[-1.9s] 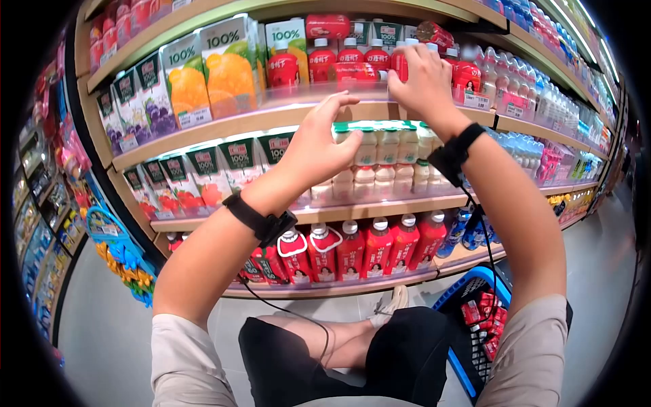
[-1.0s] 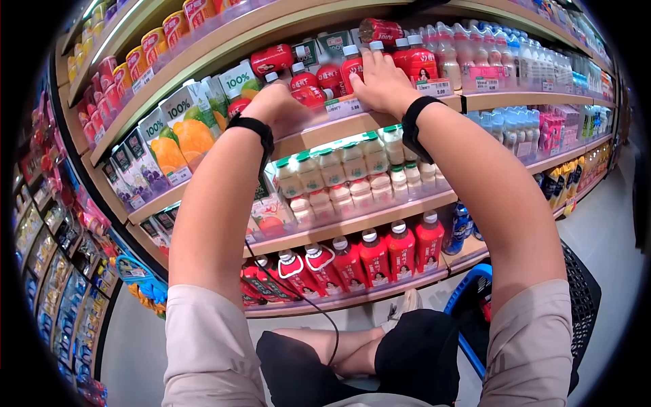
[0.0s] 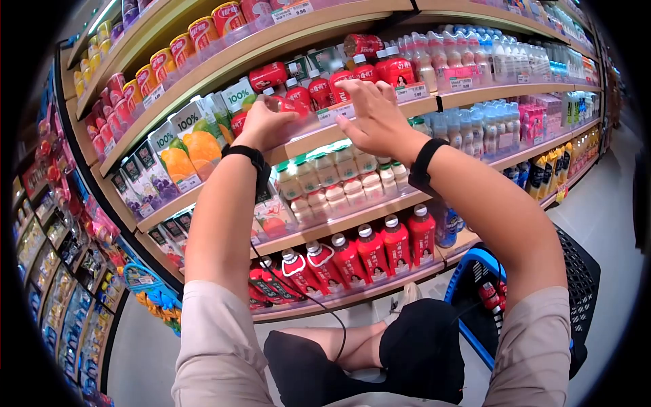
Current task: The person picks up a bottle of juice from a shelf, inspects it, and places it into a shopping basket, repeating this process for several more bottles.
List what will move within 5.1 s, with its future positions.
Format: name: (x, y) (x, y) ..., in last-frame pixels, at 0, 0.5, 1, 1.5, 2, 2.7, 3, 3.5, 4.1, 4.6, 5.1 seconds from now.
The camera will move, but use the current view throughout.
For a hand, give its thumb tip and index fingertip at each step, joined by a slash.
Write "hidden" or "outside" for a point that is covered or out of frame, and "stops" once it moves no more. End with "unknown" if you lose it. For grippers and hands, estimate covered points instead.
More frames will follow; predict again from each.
small red juice bottle with white cap: (288, 109) (293, 272) (320, 298) (321, 306) (319, 309) (318, 308) (320, 311) stops
left hand: (300, 112)/(279, 101) (318, 292)/(264, 272) (333, 317)/(336, 298) (313, 301)/(333, 299) (307, 302)/(324, 299) (306, 300)/(326, 293) (309, 303)/(323, 299) (307, 302)/(322, 299) (309, 301)/(322, 298) (304, 301)/(317, 295) (312, 305)/(325, 302)
right hand: (345, 115)/(341, 82) (342, 285)/(320, 264) (334, 302)/(328, 287) (325, 314)/(327, 290) (329, 325)/(320, 294) (332, 320)/(323, 293) (335, 323)/(327, 296) (334, 323)/(327, 295) (334, 323)/(328, 297) (333, 321)/(325, 293) (335, 324)/(330, 300)

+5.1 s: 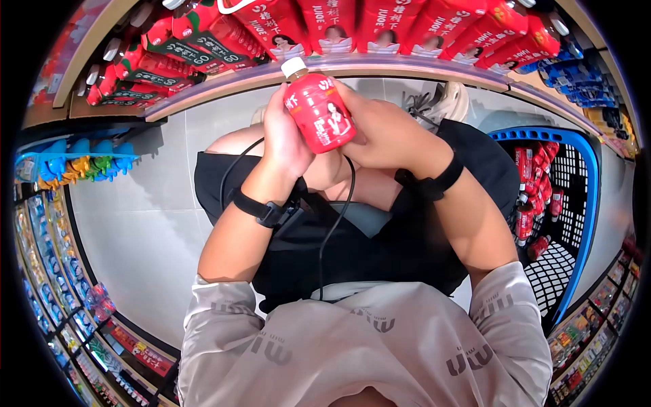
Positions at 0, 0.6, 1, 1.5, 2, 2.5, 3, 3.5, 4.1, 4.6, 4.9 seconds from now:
small red juice bottle with white cap: (317, 108) (328, 108) (332, 111) stops
left hand: (286, 84)/(316, 77) (292, 81)/(326, 79) (298, 82)/(330, 82) (299, 81)/(332, 81) (300, 79)/(332, 80) (310, 80)/(337, 84) stops
right hand: (341, 140)/(333, 78) (350, 133)/(343, 80) (356, 136)/(351, 84) (353, 136)/(347, 88) (351, 137)/(348, 94) (350, 140)/(352, 103) stops

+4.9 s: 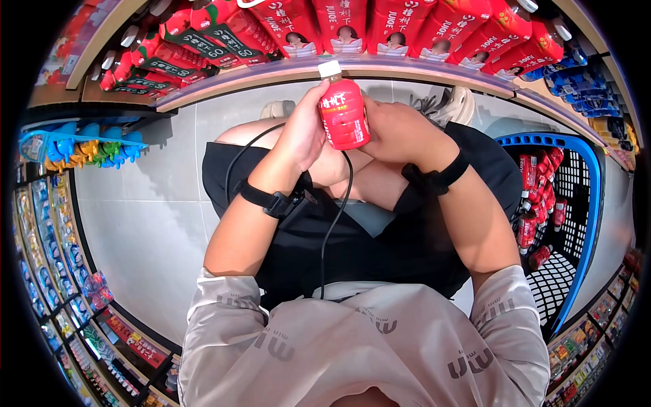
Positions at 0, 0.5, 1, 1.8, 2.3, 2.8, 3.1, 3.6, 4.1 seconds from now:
small red juice bottle with white cap: (343, 109) (344, 109) (344, 109) (344, 111) (315, 103) (382, 109) (533, 198) (527, 230) (539, 231)
left hand: (324, 78)/(350, 83) (325, 79)/(349, 84) (327, 79)/(351, 84) (327, 81)/(351, 85) (278, 74)/(319, 72) (352, 97)/(370, 81) (555, 184)/(546, 132) (523, 244)/(526, 220) (530, 235)/(527, 231)
right hand: (360, 138)/(362, 104) (359, 137)/(360, 102) (358, 139)/(359, 103) (359, 142)/(357, 104) (327, 151)/(333, 74) (400, 155)/(406, 85) (536, 223)/(539, 166) (528, 237)/(523, 222) (535, 222)/(540, 229)

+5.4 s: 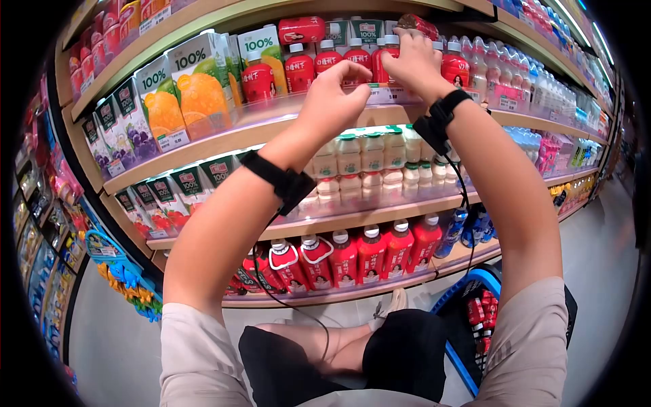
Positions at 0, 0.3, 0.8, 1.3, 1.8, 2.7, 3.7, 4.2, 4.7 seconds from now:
small red juice bottle with white cap: (387, 63) (389, 58) (359, 193) (324, 319) (323, 311) stops
left hand: (367, 88)/(367, 76) (387, 93)/(371, 60) (391, 230)/(367, 155) (306, 291)/(332, 296) (302, 291)/(323, 290) (307, 291)/(327, 292) stops
right hand: (388, 50)/(399, 31) (381, 46)/(387, 33) (359, 177)/(350, 140) (334, 285)/(316, 292) (333, 292)/(320, 295) (338, 295)/(322, 300) stops

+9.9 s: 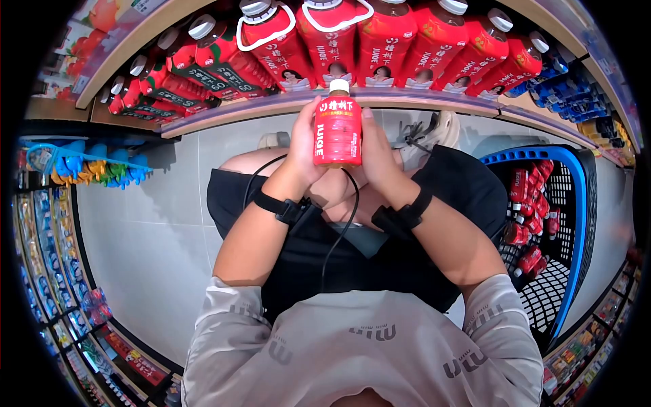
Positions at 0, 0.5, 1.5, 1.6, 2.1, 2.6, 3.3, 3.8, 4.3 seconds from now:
small red juice bottle with white cap: (338, 127) (337, 127) (338, 129) (338, 130) (337, 127) (355, 154) (531, 240) (528, 226) hidden
left hand: (316, 94)/(347, 101) (316, 94)/(346, 100) (316, 95)/(345, 101) (317, 96)/(346, 102) (314, 93)/(345, 100) (324, 101)/(376, 123) (547, 233)/(528, 220) (535, 226)/(540, 204) (538, 240)/(541, 232)
right hand: (369, 105)/(337, 120) (369, 105)/(337, 120) (368, 107)/(336, 118) (367, 108)/(336, 120) (367, 107)/(338, 117) (374, 124)/(366, 124) (549, 237)/(543, 223) (550, 218)/(550, 211) (542, 231)/(539, 220)

